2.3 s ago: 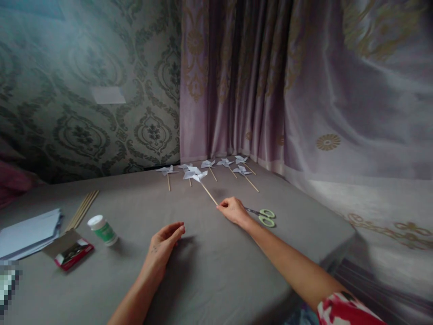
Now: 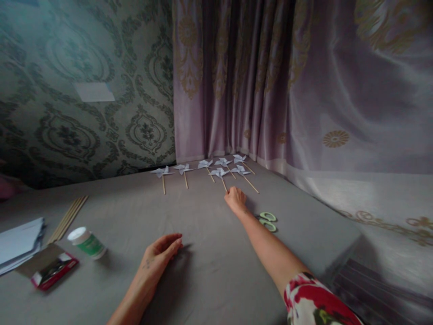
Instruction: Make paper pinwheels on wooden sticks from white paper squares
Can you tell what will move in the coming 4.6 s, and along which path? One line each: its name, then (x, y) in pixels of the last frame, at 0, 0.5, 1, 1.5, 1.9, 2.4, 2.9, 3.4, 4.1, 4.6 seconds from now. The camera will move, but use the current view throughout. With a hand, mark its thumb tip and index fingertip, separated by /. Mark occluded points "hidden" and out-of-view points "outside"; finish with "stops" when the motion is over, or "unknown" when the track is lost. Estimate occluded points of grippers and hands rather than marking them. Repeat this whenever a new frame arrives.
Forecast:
left hand: (184, 238)/(183, 236) (184, 238)/(183, 237) (183, 238)/(182, 239) (177, 235)/(175, 239) (177, 237)/(175, 242) (177, 237)/(176, 243) (177, 237)/(175, 244) (175, 236)/(176, 242) (72, 242)/(83, 241) outside
right hand: (229, 193)/(228, 194) (228, 192)/(228, 194) (225, 191)/(224, 194) (215, 197)/(216, 200) (227, 194)/(228, 194) (229, 193)/(228, 194) (230, 196)/(228, 198) (230, 195)/(229, 197) (205, 212)/(203, 211) (204, 216)/(203, 216)

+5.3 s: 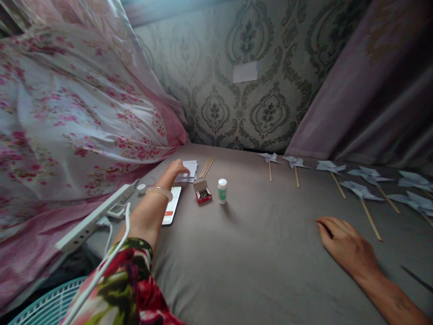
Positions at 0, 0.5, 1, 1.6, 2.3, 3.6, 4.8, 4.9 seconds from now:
white paper square: (189, 167) (191, 166) (192, 165) (187, 162) (289, 187) (321, 245) (327, 228) (329, 231)
left hand: (189, 174)/(184, 172) (192, 175)/(187, 169) (189, 174)/(186, 168) (184, 166)/(182, 168) (265, 182)/(264, 183) (306, 232)/(295, 226) (308, 235)/(291, 235) (308, 235)/(291, 236)
right hand: (322, 227)/(315, 223) (322, 227)/(316, 222) (321, 227)/(316, 223) (321, 224)/(315, 222) (320, 222)/(312, 220) (304, 227)/(299, 223) (321, 216)/(323, 232) (339, 220)/(337, 236)

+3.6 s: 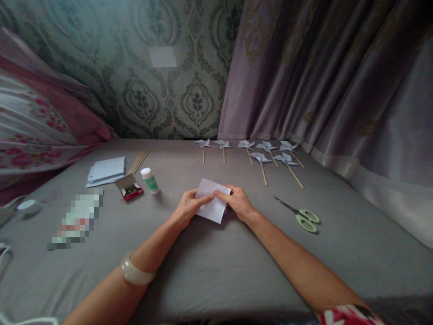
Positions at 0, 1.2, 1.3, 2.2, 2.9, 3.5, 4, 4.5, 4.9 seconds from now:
white paper square: (212, 200) (219, 186) (220, 187) (193, 173) (185, 168) (190, 170) stops
green-handled scissors: (300, 215) (300, 215) (300, 215) (301, 216) (217, 196) (217, 210) stops
left hand: (216, 197)/(213, 196) (218, 198)/(211, 203) (217, 198)/(210, 204) (201, 185)/(195, 191) (193, 181)/(190, 187) (198, 184)/(197, 189) stops
right hand: (214, 193)/(215, 192) (230, 182)/(232, 194) (240, 182)/(240, 193) (307, 228)/(314, 230) (206, 197)/(211, 208) (203, 217)/(213, 222) stops

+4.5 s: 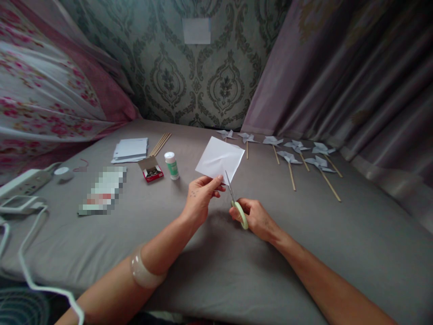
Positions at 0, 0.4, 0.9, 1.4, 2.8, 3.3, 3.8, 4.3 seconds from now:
white paper square: (221, 160) (220, 161) (220, 160) (220, 159) (222, 162) (222, 162) (214, 162) (237, 183)
green-handled scissors: (235, 203) (235, 203) (234, 201) (234, 201) (235, 200) (235, 200) (246, 195) (271, 181)
left hand: (226, 177)/(222, 184) (225, 178)/(223, 183) (226, 177)/(223, 183) (225, 177)/(222, 183) (228, 179)/(224, 185) (227, 178)/(223, 185) (214, 171)/(212, 173) (226, 191)/(227, 193)
right hand: (227, 210)/(236, 217) (226, 211)/(235, 217) (225, 211)/(236, 217) (224, 211)/(236, 217) (225, 209)/(236, 217) (224, 209)/(236, 217) (234, 196)/(237, 208) (256, 185)/(262, 192)

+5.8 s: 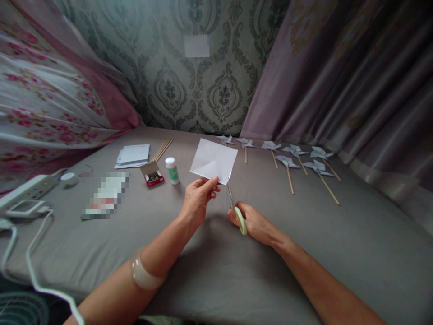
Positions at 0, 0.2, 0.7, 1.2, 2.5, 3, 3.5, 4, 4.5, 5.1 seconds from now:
white paper square: (214, 161) (216, 162) (216, 162) (215, 162) (222, 164) (222, 165) (221, 165) (212, 161) (234, 188) (235, 190)
green-handled scissors: (235, 208) (234, 208) (234, 206) (234, 205) (237, 204) (237, 204) (237, 203) (253, 192) (267, 182) (264, 187)
left hand: (221, 178)/(215, 185) (223, 180)/(217, 187) (223, 180)/(217, 187) (223, 180)/(218, 185) (229, 184)/(222, 189) (228, 184)/(221, 190) (228, 184)/(222, 189) (216, 180)/(212, 182) (220, 194)/(218, 197) (223, 187)/(221, 190)
right hand: (224, 213)/(233, 220) (223, 214)/(234, 222) (225, 212)/(235, 221) (224, 213)/(235, 221) (225, 210)/(239, 219) (227, 209)/(240, 220) (226, 209)/(241, 219) (240, 191)/(243, 201) (256, 184)/(256, 191) (250, 189)/(259, 199)

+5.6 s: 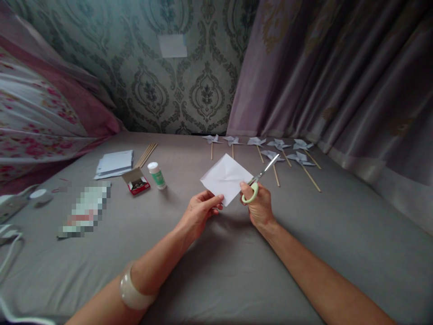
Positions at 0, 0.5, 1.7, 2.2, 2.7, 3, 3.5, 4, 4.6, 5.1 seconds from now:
white paper square: (227, 179) (199, 163) (201, 166) (201, 166) (201, 166) (201, 165) (204, 166) stops
green-handled scissors: (254, 181) (231, 196) (221, 209) stops
left hand: (226, 196)/(221, 200) (206, 180)/(200, 187) (209, 183)/(204, 189) (209, 183)/(204, 188) (209, 183)/(205, 188) (209, 182)/(204, 189) (212, 184)/(206, 190) stops
right hand: (241, 182)/(248, 193) (222, 196)/(226, 209) (209, 217)/(224, 222) (209, 216)/(223, 222) (210, 214)/(225, 222) stops

